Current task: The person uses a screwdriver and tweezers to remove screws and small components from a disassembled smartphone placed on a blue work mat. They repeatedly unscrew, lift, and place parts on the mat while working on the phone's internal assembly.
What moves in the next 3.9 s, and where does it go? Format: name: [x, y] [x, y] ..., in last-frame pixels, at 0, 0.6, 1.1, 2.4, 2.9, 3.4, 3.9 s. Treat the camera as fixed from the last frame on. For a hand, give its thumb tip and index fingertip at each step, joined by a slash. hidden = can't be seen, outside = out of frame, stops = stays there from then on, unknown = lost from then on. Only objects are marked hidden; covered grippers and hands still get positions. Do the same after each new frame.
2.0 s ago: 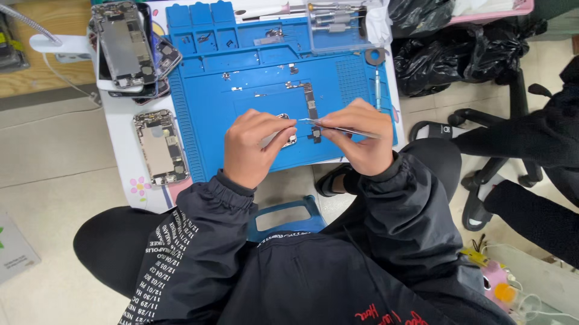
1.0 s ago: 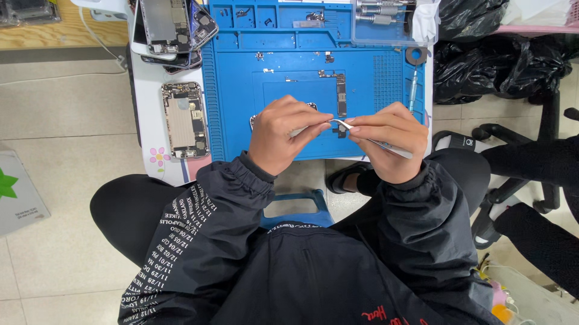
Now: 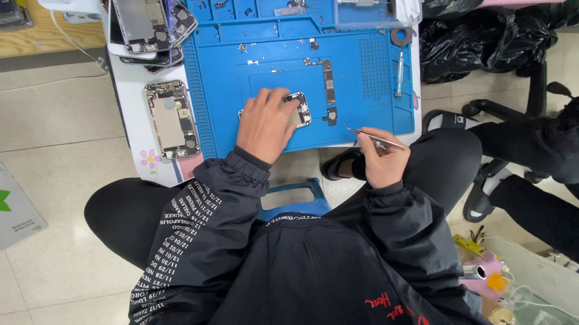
curved metal tweezers: [375, 138] [368, 140] [367, 139] [377, 59] [394, 54] [387, 63] [379, 52]
left hand: [292, 125]/[295, 105] [292, 126]/[296, 108] [293, 125]/[296, 105] [308, 130]/[300, 95] [303, 126]/[300, 95] [301, 119]/[302, 96] [302, 118]/[305, 89]
right hand: [358, 135]/[362, 129] [355, 135]/[358, 127] [354, 134]/[357, 127] [377, 49]/[367, 49] [396, 59]/[393, 50] [386, 71]/[388, 59] [375, 53]/[375, 46]

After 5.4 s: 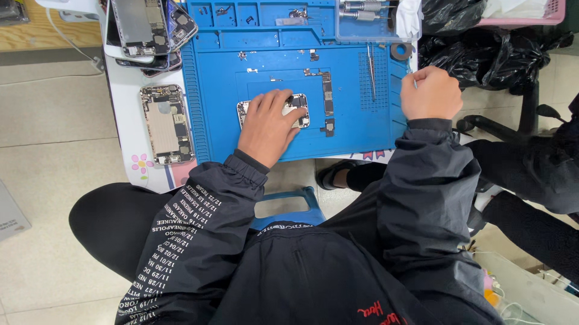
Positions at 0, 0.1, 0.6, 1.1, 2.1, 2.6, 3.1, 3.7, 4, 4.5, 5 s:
teal precision screwdriver: [413, 81] [409, 80] [398, 73] [336, 108] [352, 92] [321, 95] [321, 95] [320, 97] [321, 98] [319, 95] [319, 94]
left hand: [297, 126]/[302, 111] [297, 127]/[302, 111] [306, 127]/[308, 109] [309, 117]/[313, 91] [299, 125]/[299, 111] [296, 128]/[300, 115] [297, 128]/[300, 114] [295, 129]/[301, 114] [288, 129]/[297, 115] [289, 126]/[297, 116] [291, 122]/[300, 116]
right hand: [414, 79]/[414, 80] [409, 81]/[410, 83] [388, 69]/[385, 64] [329, 108]/[328, 101] [354, 82]/[346, 85] [316, 88]/[319, 91] [316, 89]/[317, 93] [315, 91]/[317, 95] [317, 92]/[312, 89] [311, 86]/[310, 83] [311, 85]/[310, 79]

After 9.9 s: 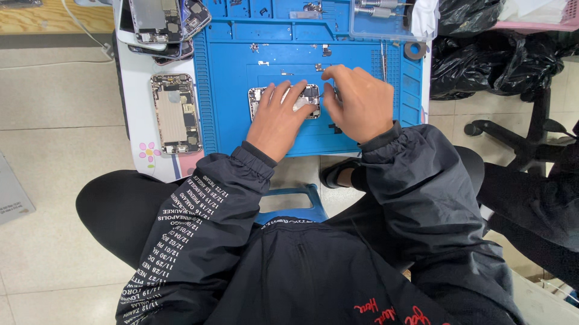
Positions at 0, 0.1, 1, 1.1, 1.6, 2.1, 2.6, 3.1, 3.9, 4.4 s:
left hand: [297, 118]/[311, 109] [297, 118]/[311, 109] [298, 117]/[310, 103] [299, 118]/[309, 101] [299, 117]/[309, 101] [299, 117]/[309, 102] [301, 111]/[309, 102] [302, 112]/[310, 100] [300, 116]/[310, 102] [305, 121]/[301, 102]

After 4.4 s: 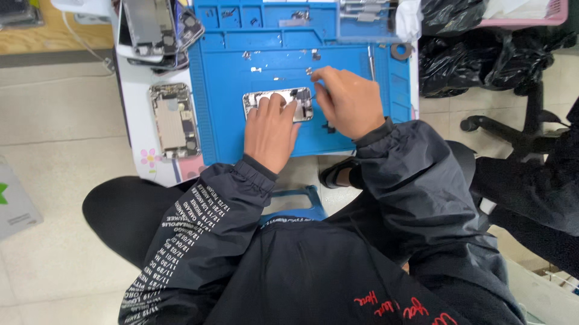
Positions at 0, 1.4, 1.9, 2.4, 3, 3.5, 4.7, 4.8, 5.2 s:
left hand: [298, 124]/[293, 106] [302, 138]/[286, 122] [307, 139]/[298, 114] [309, 138]/[305, 107] [312, 139]/[305, 107] [312, 139]/[305, 106] [317, 140]/[291, 102] [318, 137]/[285, 104] [313, 135]/[292, 111]

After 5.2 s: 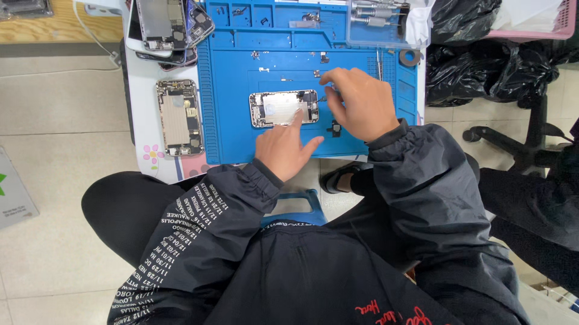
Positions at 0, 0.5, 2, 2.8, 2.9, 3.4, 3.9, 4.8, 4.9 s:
left hand: [318, 137]/[298, 112] [323, 145]/[313, 112] [322, 145]/[314, 111] [322, 145]/[314, 111] [321, 145]/[314, 111] [321, 146]/[314, 111] [322, 145]/[314, 111] [318, 142]/[310, 108] [319, 142]/[309, 108]
right hand: [331, 88]/[324, 83] [328, 92]/[320, 81] [324, 92]/[319, 84] [323, 98]/[323, 85] [323, 97]/[324, 85] [323, 97]/[324, 85] [323, 98]/[323, 84] [329, 86]/[323, 79] [329, 85]/[321, 75]

